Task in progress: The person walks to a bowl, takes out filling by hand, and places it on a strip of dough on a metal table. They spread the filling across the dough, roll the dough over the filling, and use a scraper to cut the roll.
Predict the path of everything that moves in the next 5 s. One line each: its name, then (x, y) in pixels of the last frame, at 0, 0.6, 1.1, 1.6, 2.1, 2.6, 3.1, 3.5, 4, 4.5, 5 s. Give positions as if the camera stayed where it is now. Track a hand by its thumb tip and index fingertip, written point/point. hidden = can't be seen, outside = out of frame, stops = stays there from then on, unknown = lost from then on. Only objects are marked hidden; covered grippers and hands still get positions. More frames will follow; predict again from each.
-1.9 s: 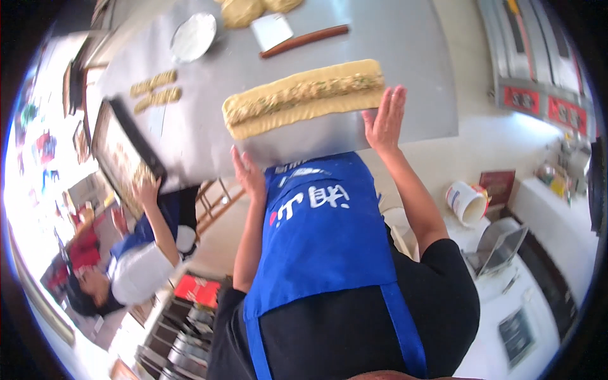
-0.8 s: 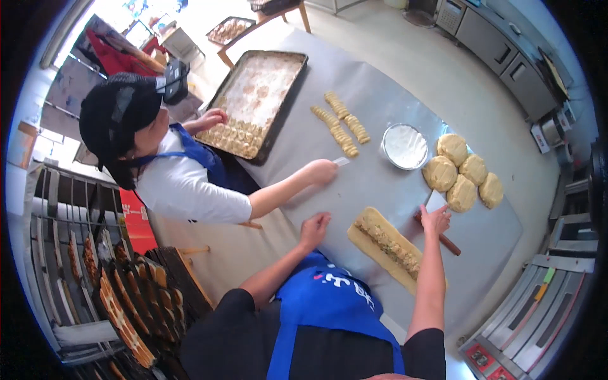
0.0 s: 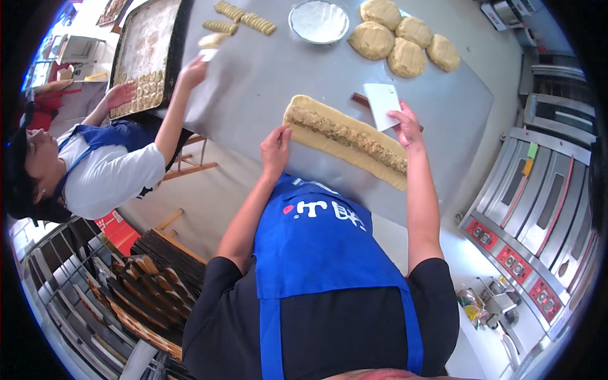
white plastic dough scraper: (383, 105) (365, 95) (316, 94) (312, 133) (343, 116) (406, 117) (381, 156) (418, 129) (429, 153) (420, 124) (420, 124)
left hand: (286, 128)/(287, 124) (299, 140)/(297, 123) (294, 127)/(279, 107) (295, 125)/(293, 100) (320, 141)/(318, 116) (341, 146)/(343, 126) (363, 160)/(364, 140) (376, 164)/(378, 145) (387, 174)/(392, 156) (387, 171)/(393, 155) (397, 178)/(408, 161)
right hand: (389, 108)/(388, 98) (367, 95)/(371, 86) (312, 96)/(314, 93) (327, 136)/(318, 128) (343, 123)/(346, 115) (412, 119)/(414, 111) (392, 166)/(384, 158) (427, 127)/(429, 118) (440, 161)/(441, 154) (417, 158)/(410, 149) (413, 186)/(415, 177)

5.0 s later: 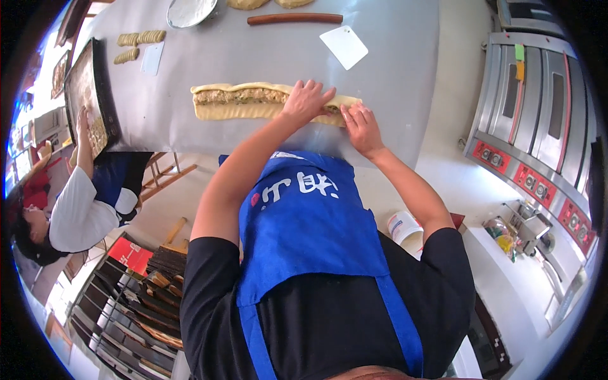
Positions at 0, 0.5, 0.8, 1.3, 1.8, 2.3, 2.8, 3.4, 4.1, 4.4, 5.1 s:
long strip of dough with filling: (278, 103) (277, 103) (275, 102) (272, 101) (263, 101) (253, 99) (247, 100) (239, 104) (214, 107) (215, 115) (219, 116)
left hand: (329, 116)/(334, 91) (312, 108)/(313, 81) (300, 120)/(306, 90) (284, 117)/(283, 86) (245, 111)/(250, 82) (215, 108)/(218, 82) (204, 111)/(205, 83) (200, 119)/(196, 90) (180, 119)/(175, 97) (178, 121)/(168, 101) (193, 113)/(186, 100)
right hand: (347, 118)/(343, 107) (324, 117)/(327, 93) (318, 118)/(323, 91) (295, 114)/(304, 88) (267, 117)/(274, 85) (242, 114)/(247, 78) (229, 121)/(220, 89) (212, 122)/(202, 90) (198, 117)/(186, 90) (201, 122)/(187, 100) (194, 112)/(186, 91)

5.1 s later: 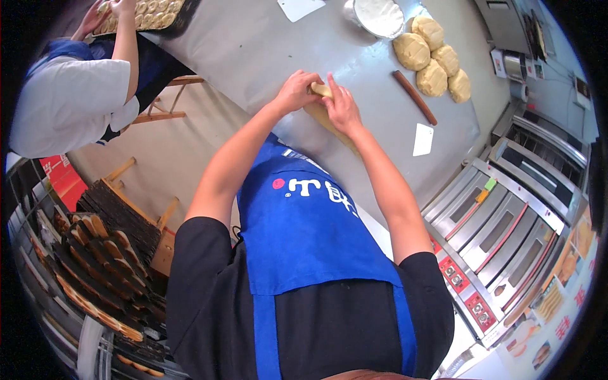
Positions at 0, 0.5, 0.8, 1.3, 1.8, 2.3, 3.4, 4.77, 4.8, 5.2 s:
long strip of dough with filling: (350, 129) (362, 133) (362, 132) (361, 134) (370, 137) (372, 136) (382, 149) (375, 147) (374, 145) (363, 140)
left hand: (320, 101)/(323, 83) (311, 96)/(319, 82) (307, 94)/(312, 81) (308, 104)/(327, 86) (332, 120)/(348, 98) (359, 141)/(378, 118) (388, 171)/(400, 158) (365, 155)/(377, 134) (366, 155)/(377, 133) (349, 144)/(363, 121)
right hand: (321, 101)/(329, 76) (321, 106)/(316, 87) (317, 99)/(326, 79) (334, 113)/(349, 93) (351, 125)/(370, 109) (358, 137)/(377, 124) (395, 182)/(411, 168) (388, 172)/(403, 163) (387, 171)/(402, 162) (382, 155)/(394, 150)

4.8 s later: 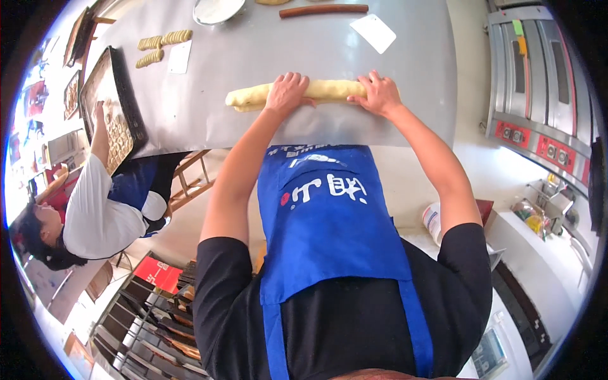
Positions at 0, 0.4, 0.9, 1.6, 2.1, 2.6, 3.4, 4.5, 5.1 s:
long strip of dough with filling: (312, 90) (301, 96) (297, 87) (294, 96) (307, 92) (314, 103) (310, 106) (296, 107) (283, 114)
left hand: (315, 105)/(304, 79) (292, 110)/(285, 82) (269, 105)/(266, 77) (273, 120)/(263, 90) (334, 109)/(333, 76) (344, 127)/(345, 94) (296, 120)/(289, 85) (256, 127)/(247, 92) (227, 138)/(204, 110)
right hand: (349, 101)/(362, 79) (328, 92)/(344, 76) (290, 97)/(293, 69) (282, 111)/(277, 84) (343, 92)/(344, 70) (355, 121)/(365, 94) (306, 104)/(313, 75) (266, 116)/(275, 82) (242, 143)/(240, 111)

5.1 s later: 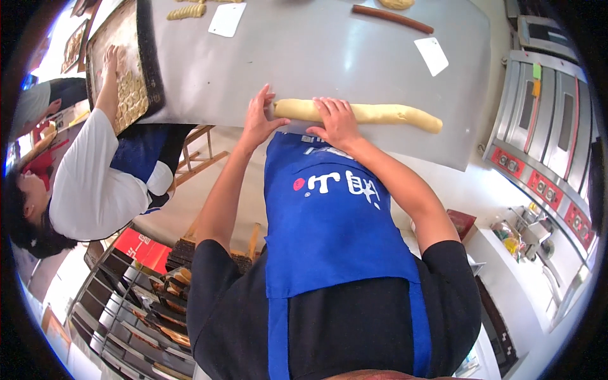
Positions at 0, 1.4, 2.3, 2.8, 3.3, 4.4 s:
long strip of dough with filling: (360, 113) (355, 103) (375, 100) (392, 109) (406, 104) (391, 106)
left hand: (288, 122)/(269, 85) (327, 110)/(316, 86) (420, 121)/(424, 93) (405, 133)/(415, 108) (428, 127)/(436, 92) (403, 115)/(402, 99)
right hand: (308, 131)/(316, 97) (332, 108)/(344, 84) (426, 97)/(431, 90) (429, 137)/(439, 117) (466, 112)/(470, 102) (413, 121)/(426, 96)

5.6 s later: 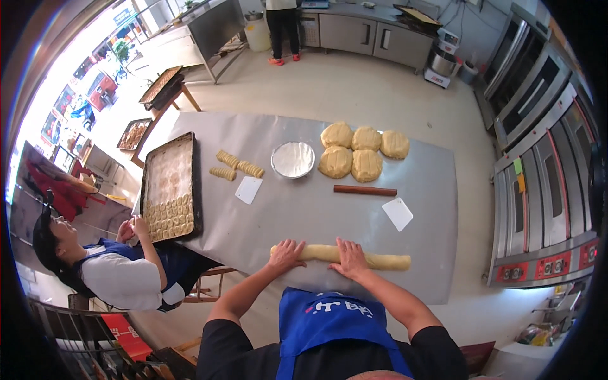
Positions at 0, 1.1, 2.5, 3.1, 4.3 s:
left hand: (306, 265)/(305, 239) (304, 245)/(296, 226) (288, 201)/(286, 196) (385, 227)/(391, 221) (374, 244)/(373, 228)
right hand: (330, 266)/(338, 239) (310, 226)/(324, 202) (321, 184)/(307, 183) (396, 223)/(390, 217) (404, 238)/(414, 227)

